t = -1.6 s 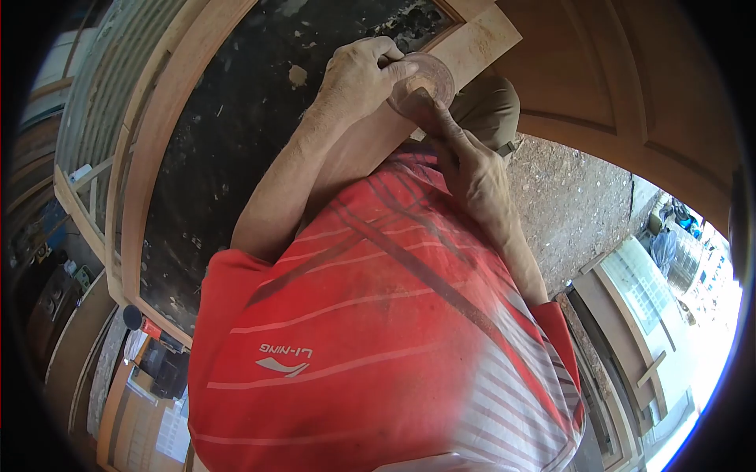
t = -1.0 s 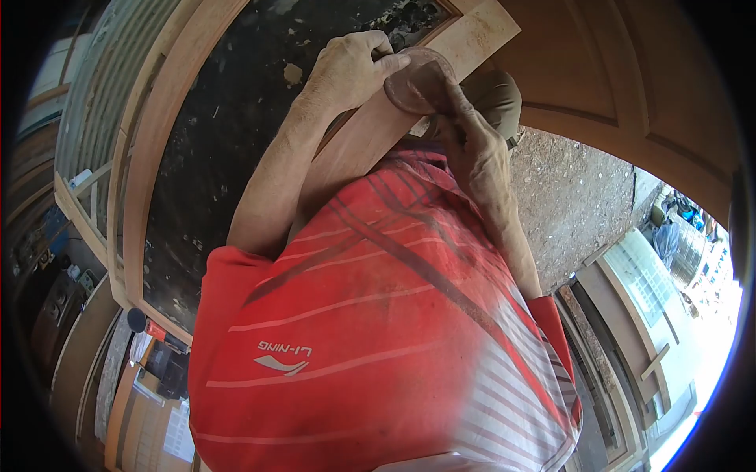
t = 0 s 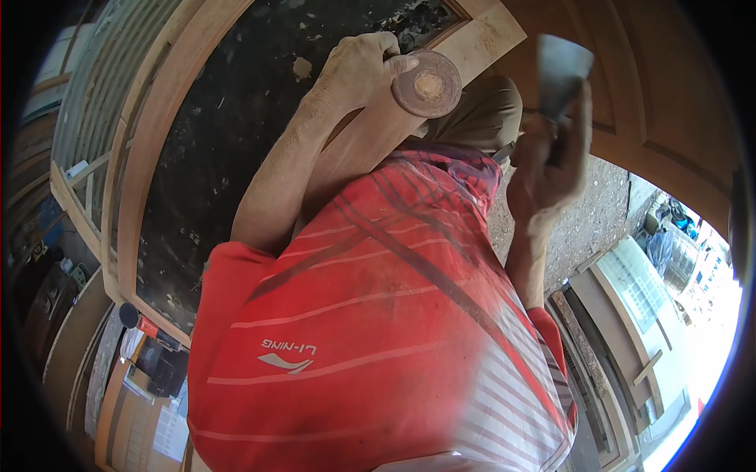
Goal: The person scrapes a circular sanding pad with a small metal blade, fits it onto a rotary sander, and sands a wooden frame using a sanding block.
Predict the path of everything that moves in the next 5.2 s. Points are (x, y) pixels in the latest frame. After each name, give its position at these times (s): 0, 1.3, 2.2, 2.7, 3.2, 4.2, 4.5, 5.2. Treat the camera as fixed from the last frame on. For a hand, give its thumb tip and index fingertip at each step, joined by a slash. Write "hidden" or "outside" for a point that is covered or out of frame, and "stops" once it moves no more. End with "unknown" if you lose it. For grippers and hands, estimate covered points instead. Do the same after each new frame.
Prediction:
round reddish-brown sanding disc: (426, 84) (436, 110) (438, 94) (437, 81) (429, 97) (401, 90) (401, 91) (364, 96)
metal scraper blade with handle: (559, 85) (470, 114) (529, 128) (522, 90) (484, 45) (465, 80) (461, 83) (487, 14)
left hand: (414, 63)/(387, 62) (403, 131)/(404, 122) (403, 130)/(405, 121) (434, 99)/(428, 76) (419, 102)/(433, 95) (376, 65)/(401, 61) (379, 70)/(397, 71) (332, 86)/(350, 79)
right hand: (538, 118)/(577, 83) (486, 166)/(493, 142) (482, 169)/(489, 152) (514, 138)/(516, 123) (475, 99)/(485, 81) (466, 132)/(474, 111) (470, 135)/(474, 111) (494, 58)/(498, 35)

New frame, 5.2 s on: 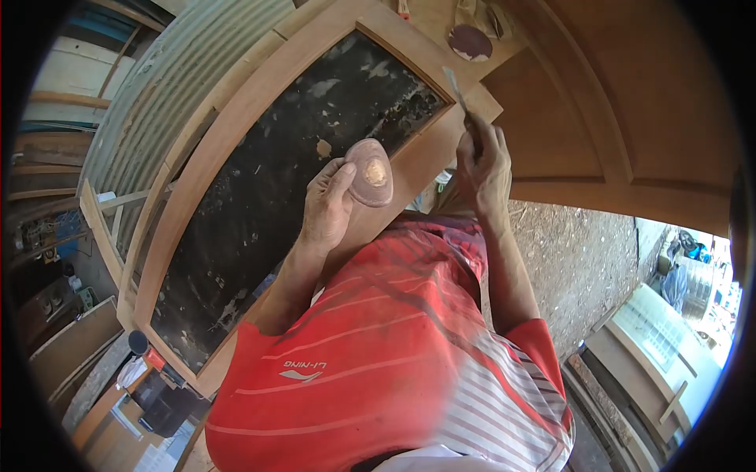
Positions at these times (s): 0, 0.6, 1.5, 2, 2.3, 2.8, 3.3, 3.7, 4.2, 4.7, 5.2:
round reddish-brown sanding disc: (370, 172) (348, 192) (351, 187) (411, 187) (434, 180) (415, 214) (366, 332) (320, 380) (272, 344) (187, 396) (152, 374)
metal scraper blade with handle: (459, 99) (442, 15) (443, 20) (443, 20) (443, 20) (443, 20) (443, 20) (443, 20) (443, 20) (443, 20) hidden
left hand: (346, 164)/(360, 159) (340, 181)/(330, 164) (344, 175)/(335, 169) (415, 186)/(397, 163) (425, 176)/(417, 169) (406, 215)/(395, 206) (355, 348)/(350, 344) (319, 394)/(302, 381) (273, 357)/(265, 348) (189, 401)/(183, 398) (165, 362)/(149, 372)
right hand: (467, 134)/(469, 115) (444, 35)/(446, 23) (439, 163)/(448, 118) (422, 191)/(418, 174) (449, 172)/(446, 173) (427, 203)/(428, 201) (372, 328)/(379, 320) (329, 372)/(334, 361) (271, 331)/(271, 319) (236, 328)/(234, 317) (226, 364)/(229, 353)

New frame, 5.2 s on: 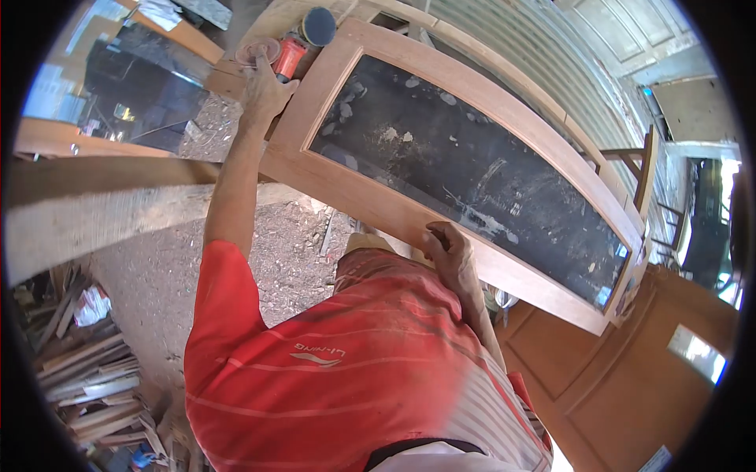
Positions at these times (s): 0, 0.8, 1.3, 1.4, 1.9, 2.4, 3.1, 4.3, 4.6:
round reddish-brown sanding disc: (257, 53) (258, 117) (472, 291) (475, 290) (446, 324) (449, 343) (488, 269) (484, 270) (501, 280)
red and black rotary sander: (291, 57) (286, 120) (481, 300) (491, 311) (569, 353) (569, 357) (503, 329) (470, 316) (478, 322)
left hand: (294, 79)/(257, 46) (314, 157)/(256, 107) (466, 309)/(468, 276) (471, 305)/(470, 278) (448, 325)/(441, 308) (450, 353)/(458, 332) (493, 242)/(526, 248) (488, 247)/(512, 253) (498, 219)/(531, 260)
right hand: (426, 235)/(429, 228) (411, 246)/(415, 222) (494, 307)/(478, 282) (504, 318)/(496, 293) (572, 373)/(571, 323) (574, 378)/(572, 335) (478, 350)/(523, 329) (457, 344)/(507, 321) (465, 349)/(514, 325)

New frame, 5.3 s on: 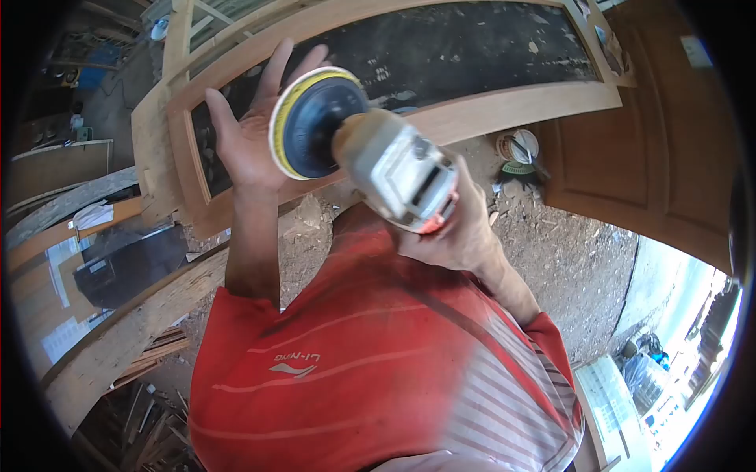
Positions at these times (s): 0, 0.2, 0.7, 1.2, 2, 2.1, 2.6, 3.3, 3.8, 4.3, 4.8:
round reddish-brown sanding disc: (310, 118) (310, 137) (268, 163) (211, 198) (115, 164) (123, 161) (136, 150) (139, 142) stops
red and black rotary sander: (404, 177) (382, 170) (350, 181) (281, 201) (146, 186) (149, 184) (156, 174) (157, 167) stops
left hand: (205, 90)/(301, 48) (247, 101)/(328, 68) (173, 159)/(235, 102) (130, 217)/(174, 139) (168, 202)/(157, 212) (168, 200)/(156, 210) (175, 186)/(156, 196) (181, 156)/(173, 140) (592, 189)/(578, 169) (541, 74)/(516, 59) (492, 47)/(471, 25)
right hand: (397, 220)/(420, 150) (373, 215)/(386, 158) (336, 231)/(338, 172) (275, 246)/(266, 193) (230, 428)/(198, 391) (236, 429)/(206, 398) (194, 378)/(193, 379) (441, 375)/(440, 386) (631, 258)/(646, 206) (607, 135)/(611, 128) (632, 65)/(638, 73)

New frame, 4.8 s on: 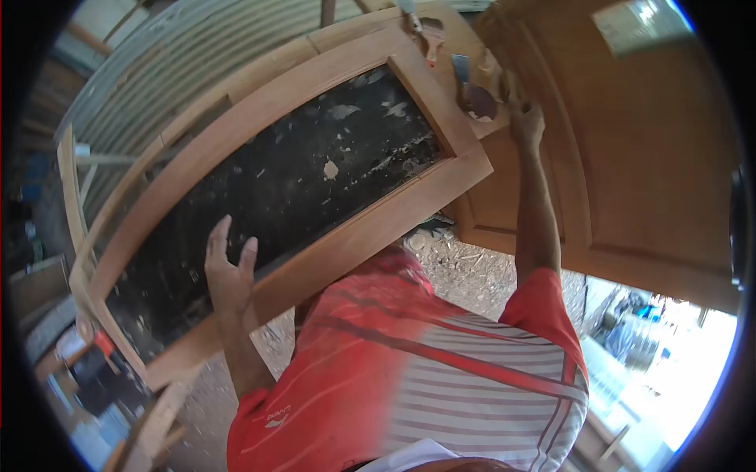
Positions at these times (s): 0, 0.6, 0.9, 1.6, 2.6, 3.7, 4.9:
wooden sanding block with sandpaper: (510, 88) (469, 100) (387, 212) (315, 369) (348, 309) (382, 208) (193, 347)
left hand: (250, 241)/(227, 217) (423, 178)/(393, 139) (397, 201)/(356, 158) (303, 324)/(283, 308) (336, 282)/(303, 269) (224, 319)/(227, 342) (211, 364)/(219, 360)
right hand: (511, 97)/(524, 100) (480, 102)/(466, 93) (407, 198)/(387, 169) (354, 319)/(319, 301) (389, 282)/(350, 266) (399, 194)/(388, 184) (212, 321)/(205, 313)

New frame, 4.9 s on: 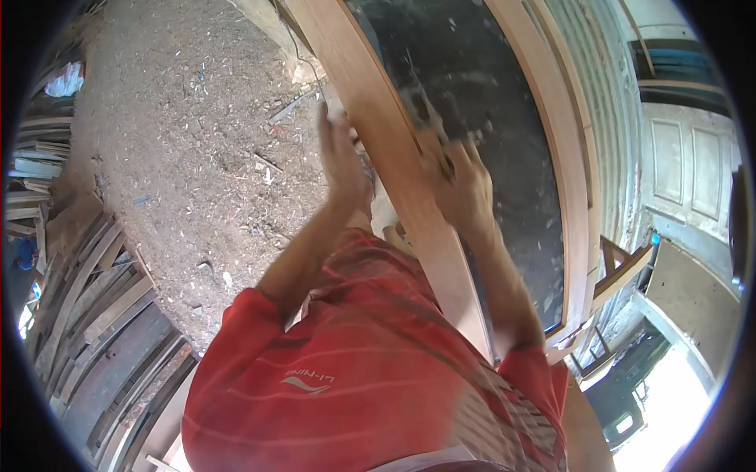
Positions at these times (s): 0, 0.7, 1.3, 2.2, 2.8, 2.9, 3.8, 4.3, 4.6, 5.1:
wooden sanding block with sandpaper: (433, 155) (351, 1) (424, 131) (488, 313) (486, 308) (485, 306) (402, 92) outside (361, 19) (354, 11)
left hand: (339, 114)/(322, 108) (323, 23)/(295, 23) (324, 22)/(302, 16) (324, 15)/(293, 21) (367, 28)/(317, 32) (340, 17)/(306, 24) (322, 23)/(307, 14) (320, 19)/(297, 16) (319, 20)/(296, 21) (318, 20)/(295, 25)
right hand: (427, 159)/(439, 151) outside outside (483, 317)/(491, 312) (479, 314)/(489, 307) (478, 312)/(489, 306) (397, 104)/(406, 87) outside (350, 17)/(366, 12) (342, 9)/(353, 1)

